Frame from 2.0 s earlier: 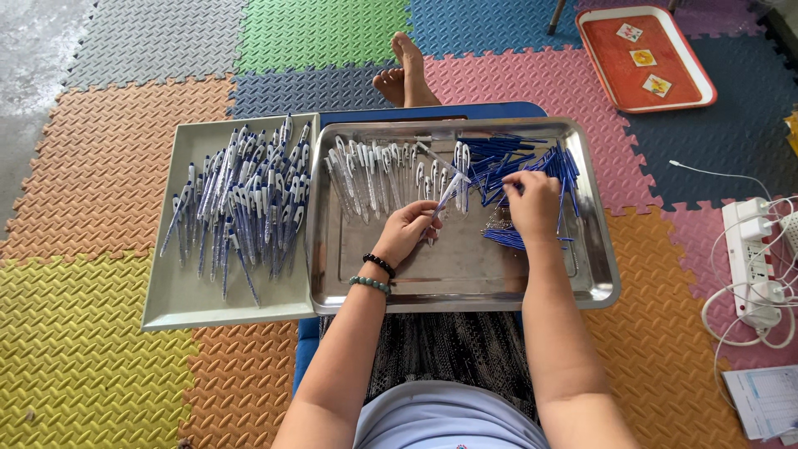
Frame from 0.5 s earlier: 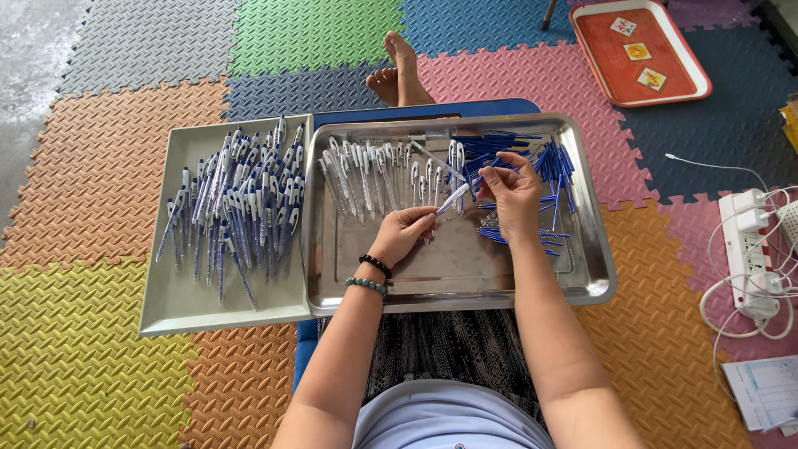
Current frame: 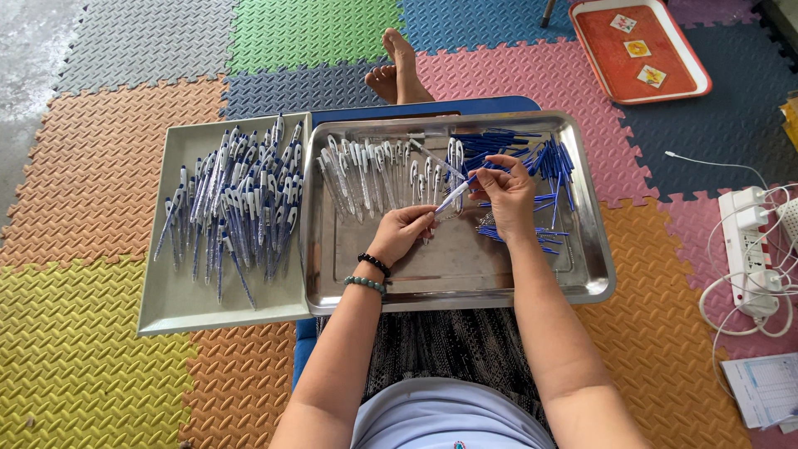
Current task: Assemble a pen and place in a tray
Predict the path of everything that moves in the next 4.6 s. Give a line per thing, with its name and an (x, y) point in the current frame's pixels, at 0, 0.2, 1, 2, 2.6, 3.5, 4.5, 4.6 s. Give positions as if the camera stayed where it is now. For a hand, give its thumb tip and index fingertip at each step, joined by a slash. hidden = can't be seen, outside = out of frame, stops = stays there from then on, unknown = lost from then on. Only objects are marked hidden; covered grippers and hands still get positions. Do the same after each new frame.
clear pen barrel with white clip: (446, 202) (446, 203) (446, 202) (443, 199) (410, 181) hidden hidden hidden
left hand: (433, 216)/(438, 209) (432, 215)/(439, 207) (433, 215)/(439, 208) (431, 213)/(437, 206) (406, 197)/(413, 189) (383, 193)/(380, 175) (429, 221)/(431, 204) (430, 221)/(433, 207)
right hand: (478, 169)/(487, 158) (482, 169)/(485, 161) (478, 170)/(472, 167) (470, 171)/(466, 168) (483, 185)/(477, 177) (446, 203)/(447, 194) (475, 167)/(483, 164) (478, 166)/(486, 164)

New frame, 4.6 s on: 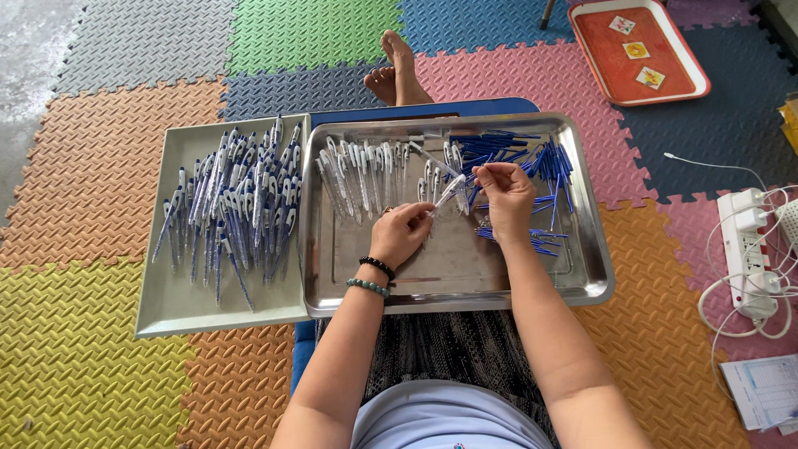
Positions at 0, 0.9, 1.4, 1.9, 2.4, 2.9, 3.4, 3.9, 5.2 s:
clear pen barrel with white clip: (440, 200) (427, 192) (429, 193) (428, 192) (427, 193) (424, 190) (421, 191) (434, 193) (443, 220)
bunch of blue ink refills: (530, 239) (530, 239) (508, 238) (483, 187) (473, 192) stops
thin blue ink refill: hidden hidden hidden hidden hidden hidden (491, 163) (499, 155) (457, 186)
left hand: (429, 223)/(432, 209) (423, 218)/(424, 205) (422, 217)/(424, 205) (422, 216)/(423, 204) (423, 214)/(424, 203) (419, 212)/(421, 196) (414, 212)/(421, 201) (429, 207)/(427, 196) (439, 235)/(446, 213)
right hand: (478, 168)/(485, 166) (458, 193)/(462, 186) (525, 237)/(523, 217) (495, 199)/(498, 181) (543, 271)/(545, 243) (490, 188)/(490, 182) (478, 173)/(472, 162) (492, 159)/(490, 161) (460, 175)/(469, 154)

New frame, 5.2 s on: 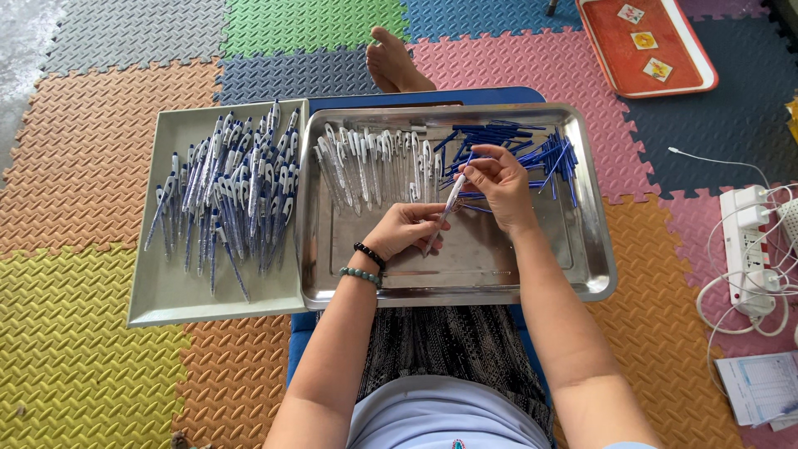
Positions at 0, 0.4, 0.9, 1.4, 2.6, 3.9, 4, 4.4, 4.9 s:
thin blue ink refill: (460, 180) (435, 207) (435, 207) (434, 207) (437, 207) hidden hidden hidden hidden
blue pen plunger: hidden hidden hidden hidden (490, 163) (477, 169) stops
left hand: (440, 229)/(448, 206) (434, 222)/(442, 201) stops
right hand: (464, 167)/(473, 146) (473, 166)/(474, 166) (467, 190)/(460, 182) (464, 190)/(462, 185) (490, 159)/(494, 153) (481, 165)/(473, 154) (482, 166)/(472, 154) (482, 165)/(474, 158) (474, 170)/(474, 159)

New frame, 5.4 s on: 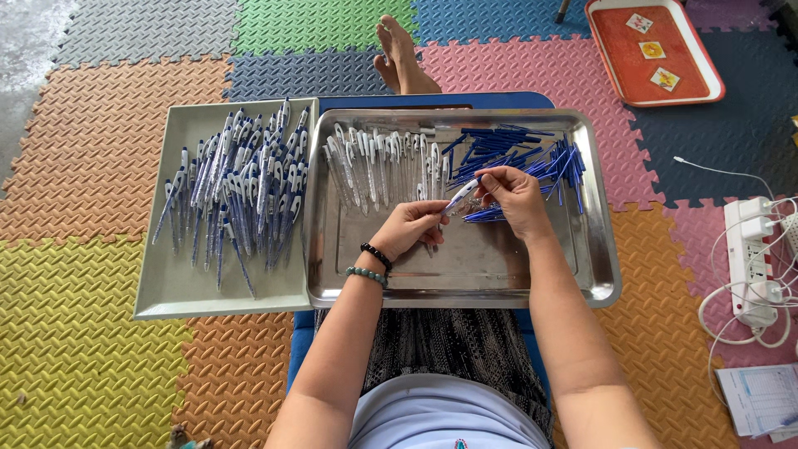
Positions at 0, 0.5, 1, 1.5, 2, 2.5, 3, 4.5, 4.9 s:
clear pen barrel with white clip: (451, 205) (452, 204) (451, 204) (451, 205) (431, 183) (270, 167) (252, 188) stops
clear pen barrel with white clip: hidden hidden hidden hidden hidden (426, 219) (426, 219) (433, 192) (445, 204)
left hand: (440, 218)/(448, 204) (441, 220)/(450, 205) (440, 220)/(450, 205) (441, 220)/(450, 205) (423, 201)/(429, 181) (279, 178)/(270, 164) (427, 209)/(413, 202) (437, 210)/(432, 194) (442, 221)/(440, 204)
right hand: (480, 175)/(475, 173) (478, 177)/(476, 178) (479, 175)/(479, 182) (477, 175)/(479, 185) (489, 169)/(492, 170) (482, 179)/(480, 174) (479, 174)/(484, 172) (474, 177)/(473, 168) (490, 162)/(492, 162)

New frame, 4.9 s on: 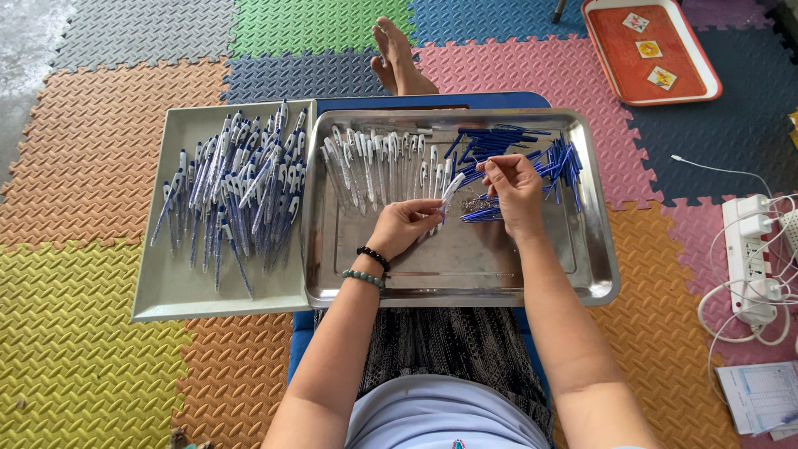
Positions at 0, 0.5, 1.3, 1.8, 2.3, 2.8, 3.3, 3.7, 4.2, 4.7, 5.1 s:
thin blue ink refill: hidden hidden hidden (488, 172) (495, 175) (505, 159) (503, 159) (481, 169) (444, 204) (435, 196) (440, 202)
right hand: (488, 161)/(490, 161) (471, 174)/(477, 171) (468, 176)/(466, 172) (494, 172)/(491, 165) (500, 175)/(485, 161) (502, 159)/(515, 143) (494, 161)/(512, 140) (476, 174)/(503, 136) (491, 163)/(479, 153) (473, 182)/(469, 177) (474, 173)/(479, 174)

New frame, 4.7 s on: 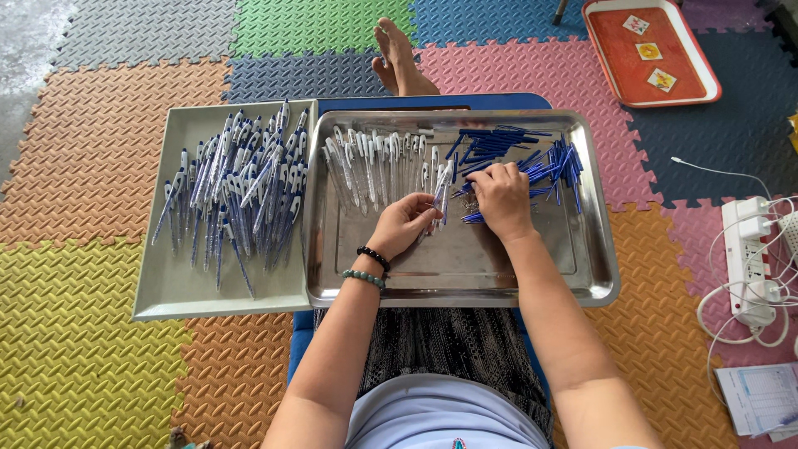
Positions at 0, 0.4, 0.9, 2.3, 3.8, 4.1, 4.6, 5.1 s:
clear pen barrel with white clip: (436, 197) (442, 202) (443, 204) (449, 208) (449, 208) (449, 208) (448, 207) (433, 195)
thin blue ink refill: (436, 197) (442, 203) (442, 206) (448, 211) (448, 211) (448, 211) (447, 209) (433, 196)
blue pen plunger: hidden (470, 188) (476, 186) (484, 176) (474, 185) hidden hidden hidden
left hand: (434, 211)/(438, 200) (438, 217)/(438, 202) (439, 219)/(440, 205) (443, 226)/(441, 210) (442, 225)/(440, 210) (443, 225)/(441, 210) (443, 225)/(441, 209) (429, 205)/(434, 197)
right hand: (475, 183)/(470, 178) (476, 175)/(481, 175) (486, 167)/(490, 165) (479, 173)/(489, 168) (473, 183)/(470, 182) (473, 182)/(474, 187) (474, 177)/(472, 183) (456, 200)/(460, 189)

